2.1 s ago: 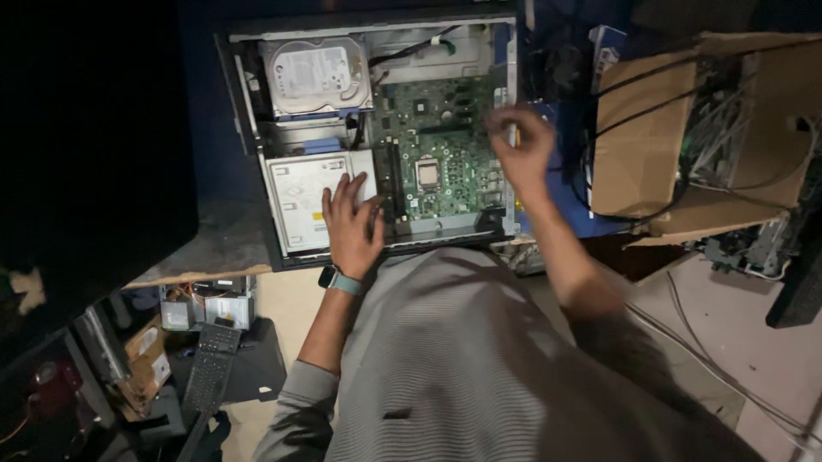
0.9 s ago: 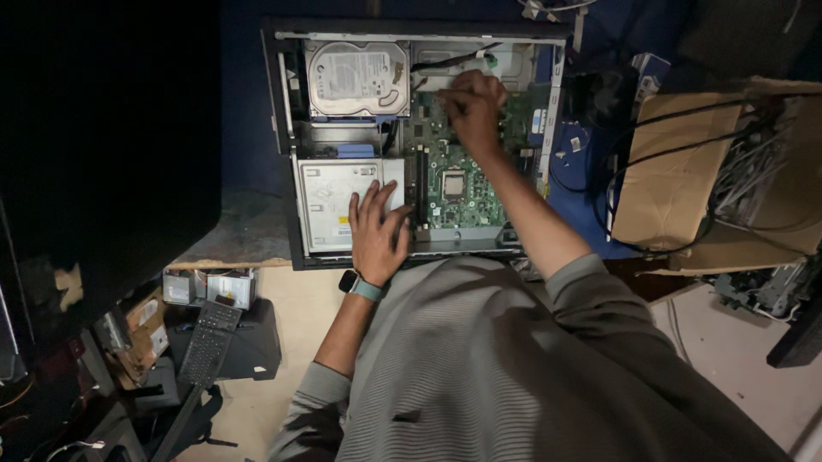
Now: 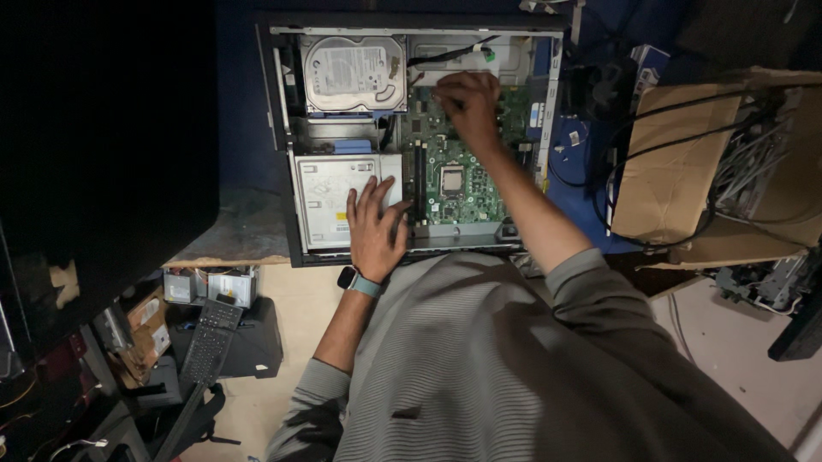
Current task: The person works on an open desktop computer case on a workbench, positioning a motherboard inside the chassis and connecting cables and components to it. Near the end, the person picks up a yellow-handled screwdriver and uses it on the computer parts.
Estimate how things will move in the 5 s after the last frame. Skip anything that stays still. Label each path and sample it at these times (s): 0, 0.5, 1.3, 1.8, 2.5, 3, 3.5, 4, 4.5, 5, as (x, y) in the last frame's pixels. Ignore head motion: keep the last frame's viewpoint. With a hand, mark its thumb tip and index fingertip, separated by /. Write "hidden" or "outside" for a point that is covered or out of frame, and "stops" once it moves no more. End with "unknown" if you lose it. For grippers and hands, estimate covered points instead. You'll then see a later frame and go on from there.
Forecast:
right hand: (434, 94)/(430, 86) (434, 95)/(429, 89) (430, 96)/(432, 92) (506, 130)/(513, 119) (567, 162)/(568, 158) (538, 112)/(537, 103) (523, 105)/(522, 96) (534, 133)/(528, 101) (534, 106)/(527, 79) (525, 99)/(522, 80)

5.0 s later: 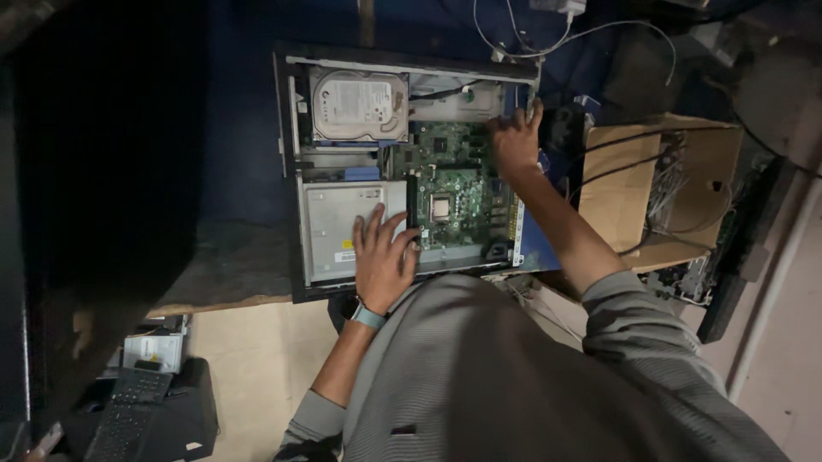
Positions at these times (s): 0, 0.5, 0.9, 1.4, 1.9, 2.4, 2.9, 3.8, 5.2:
yellow-handled screwdriver: (540, 209) (540, 209) (540, 209) (540, 209) (540, 209) (540, 209) (540, 209) (540, 209) (609, 266)
small metal screw: hidden hidden hidden hidden hidden hidden hidden (494, 248) (474, 241)
left hand: (414, 246)/(415, 232) (414, 245)/(415, 232) (427, 206)/(430, 187) (424, 204)/(427, 186) (419, 206)/(421, 185) (415, 203)/(418, 186) (413, 203)/(418, 186) (489, 247)/(490, 239) (471, 249)/(472, 235)
right hand: (498, 135)/(494, 119) (489, 133)/(492, 120) (485, 139)/(482, 120) (489, 146)/(492, 142) (496, 141)/(498, 132) (527, 200)/(528, 198) (527, 177)/(527, 176) (511, 253)/(518, 241) (669, 286)/(676, 283)

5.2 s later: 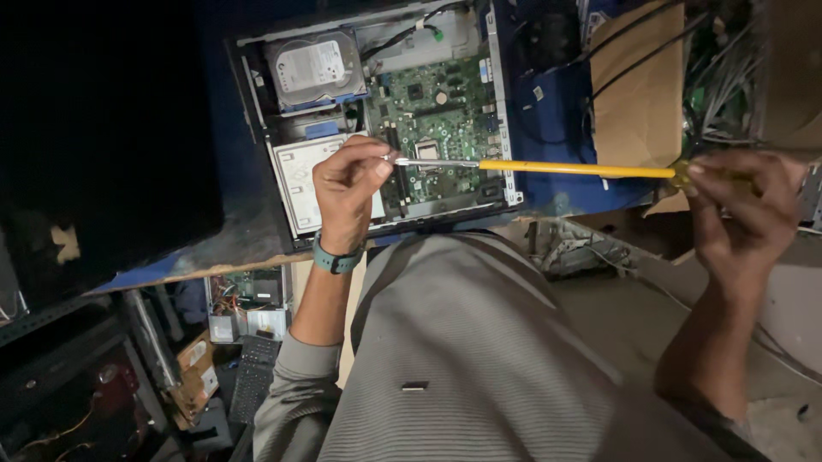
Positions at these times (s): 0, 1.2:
yellow-handled screwdriver: (584, 169) (560, 193)
small metal screw: (389, 159) (366, 158)
left hand: (388, 168)/(385, 153) (367, 167)/(366, 151)
right hand: (688, 185)/(692, 178) (694, 233)/(714, 196)

